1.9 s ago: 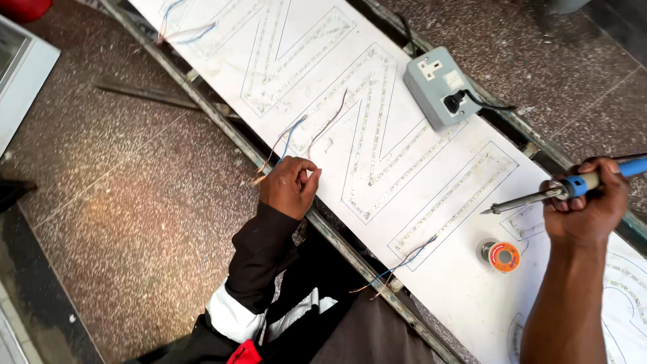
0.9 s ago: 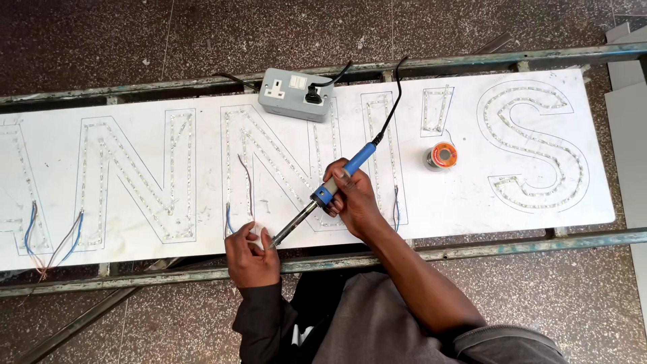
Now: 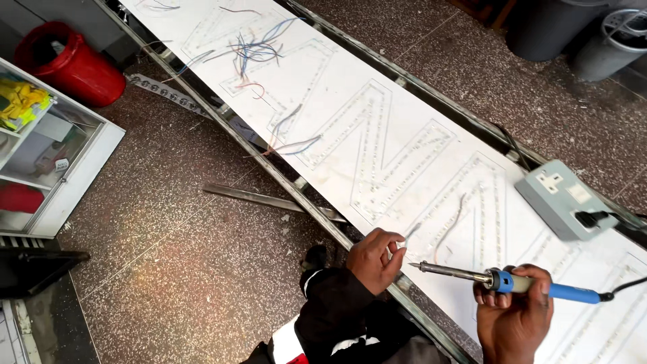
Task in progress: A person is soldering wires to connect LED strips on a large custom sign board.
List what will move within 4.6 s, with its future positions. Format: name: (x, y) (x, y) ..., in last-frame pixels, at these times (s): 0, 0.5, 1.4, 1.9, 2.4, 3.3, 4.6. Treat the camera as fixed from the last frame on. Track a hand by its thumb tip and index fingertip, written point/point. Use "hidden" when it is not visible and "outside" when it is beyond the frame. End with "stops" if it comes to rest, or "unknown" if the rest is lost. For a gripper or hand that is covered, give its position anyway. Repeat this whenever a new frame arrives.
blue-handled soldering iron: (501, 281) (388, 185) (379, 187) (376, 186) (373, 183) (407, 209) (368, 174)
bunch of loose cut wires: (255, 51) (255, 51) (255, 51) (255, 51) (255, 52) (282, 44) (292, 65)
left hand: (401, 250)/(402, 241) (271, 168)/(275, 163) (232, 69)/(233, 64) (235, 62)/(233, 59) (226, 63)/(225, 63) (279, 62)/(279, 59) (221, 36)/(223, 32)
right hand: (540, 280)/(517, 278) (408, 187)/(402, 190) (393, 189)/(393, 189) (390, 188)/(390, 188) (385, 183)/(386, 186) (421, 206)/(407, 217) (382, 173)/(380, 179)

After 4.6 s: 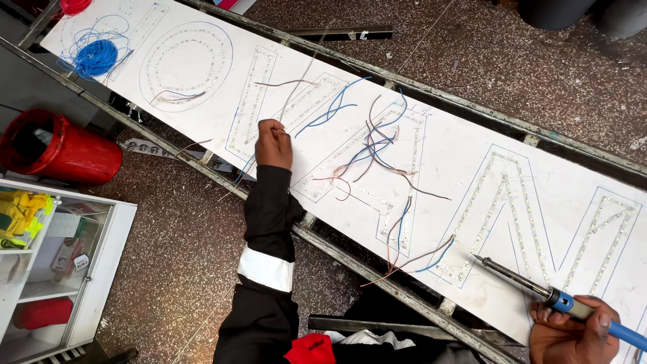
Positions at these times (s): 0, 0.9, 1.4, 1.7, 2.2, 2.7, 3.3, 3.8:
long blue wire piece: hidden hidden hidden hidden hidden (372, 154) (354, 56) (412, 169)
long brown wire piece: hidden hidden hidden (404, 120) (404, 120) (404, 120) (356, 95) (439, 178)
left hand: (281, 133)/(284, 129) (333, 111)/(328, 106) (356, 123)/(346, 121) (370, 136)/(363, 139) (359, 144)/(356, 145) (358, 140)/(356, 141) (342, 112)/(342, 116) (388, 206)/(388, 211)

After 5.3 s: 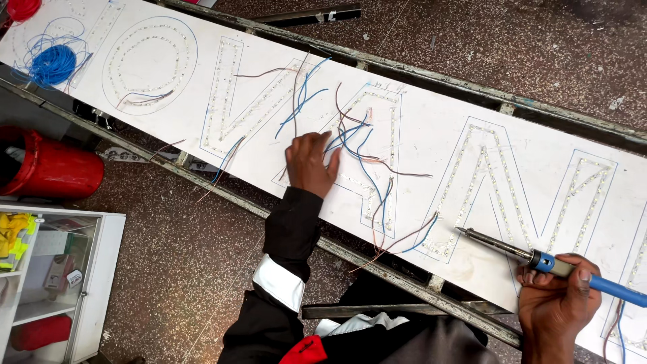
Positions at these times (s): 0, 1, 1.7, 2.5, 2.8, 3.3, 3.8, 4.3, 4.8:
blue-handled soldering iron: (543, 262) (541, 262) (539, 259) (542, 260) (541, 260) (530, 261) (536, 268) outside outside
short blue and brown wire pair: hidden hidden (324, 146) (335, 142) (307, 130) (322, 130) (378, 208) (509, 280) (584, 280)
left hand: (331, 147)/(327, 134) (315, 142)/(313, 136) (316, 144)/(325, 136) (329, 145)/(331, 144) (301, 147)/(307, 141) (318, 143)/(326, 133) (380, 213)/(384, 207) (510, 268)/(507, 266) (595, 257)/(590, 256)
right hand: (582, 267)/(562, 262) (579, 265)/(560, 261) (578, 263)/(560, 258) (582, 266)/(563, 259) (581, 266)/(563, 260) (573, 274)/(555, 265) (571, 275)/(550, 266) outside outside

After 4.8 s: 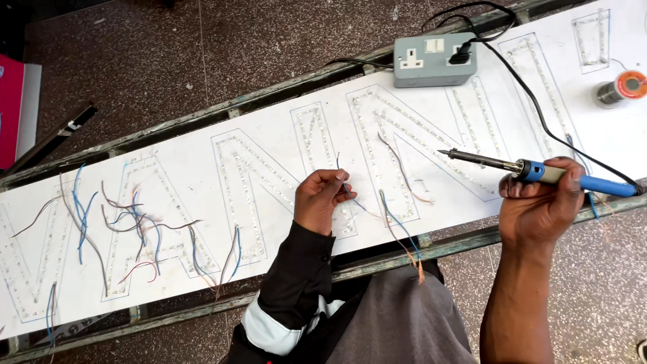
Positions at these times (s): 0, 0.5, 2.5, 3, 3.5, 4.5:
blue-handled soldering iron: (532, 171) (531, 146) hidden outside outside outside
orange solder spool: (624, 88) (624, 88) (624, 88) (624, 88) (635, 80) outside
short blue and brown wire pair: (350, 195) (370, 149) (502, 169) outside outside outside
left hand: (342, 176)/(343, 176) (377, 144)/(368, 147) (504, 162)/(513, 158) outside outside/(640, 83) outside
right hand: (580, 170)/(551, 170) (579, 139)/(552, 139) unknown

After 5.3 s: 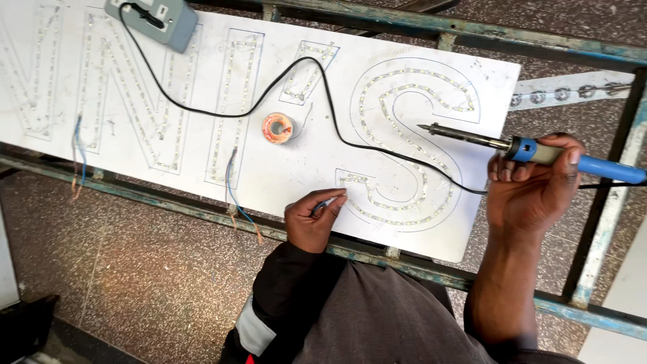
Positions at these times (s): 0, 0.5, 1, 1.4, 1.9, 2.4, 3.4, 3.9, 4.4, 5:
blue-handled soldering iron: (523, 150) (515, 152) (516, 153) (462, 170) (437, 177) (440, 179) (438, 181) (439, 180) (436, 179) (457, 176)
short blue and brown wire pair: (322, 205) (321, 215) (302, 214) (313, 221) (313, 223) (314, 225) (314, 225) (314, 224) (314, 224) (319, 221)
left hand: (342, 198)/(342, 191) (339, 205)/(348, 206) (296, 194)/(308, 185) (309, 196)/(315, 197) (310, 197)/(321, 198) (312, 197)/(322, 199) (313, 196)/(321, 199) (312, 196)/(321, 196) (312, 196)/(322, 196) (318, 197)/(328, 197)
right hand: (573, 153)/(547, 148) (568, 155)/(538, 149) (565, 153)/(537, 150) (497, 154)/(485, 164) (463, 161)/(457, 169) (465, 164)/(459, 171) (463, 166)/(460, 171) (464, 167)/(463, 171) (462, 165)/(459, 170) (487, 157)/(478, 168)

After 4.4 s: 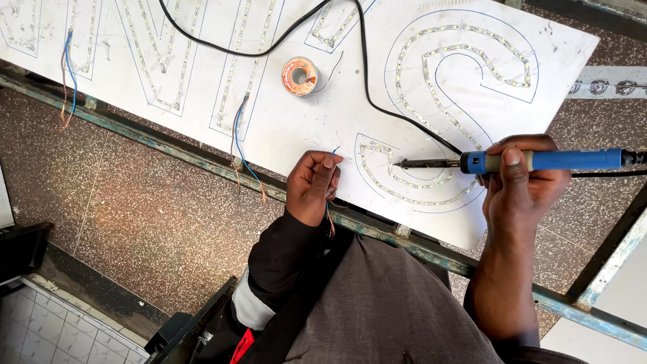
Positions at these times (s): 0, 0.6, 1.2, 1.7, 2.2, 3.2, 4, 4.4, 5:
blue-handled soldering iron: (474, 162) (503, 162) (532, 156) (560, 140) (603, 139) outside (644, 122) (620, 126) (639, 126)
short blue and brown wire pair: (328, 192) (333, 189) (336, 184) (341, 177) (342, 174) (435, 185) (433, 182) (435, 180) (431, 176)
left hand: (329, 161)/(339, 163) (337, 163)/(346, 164) (341, 161)/(349, 162) (343, 160)/(350, 161) (341, 164)/(351, 161) (406, 168)/(456, 157) (411, 165)/(453, 149) (408, 164)/(447, 144) (408, 170)/(439, 136)
right hand: (511, 150)/(503, 155) (549, 145)/(529, 156) (592, 138)/(549, 146) (634, 137)/(592, 136) outside outside outside (642, 122)/(636, 150) outside

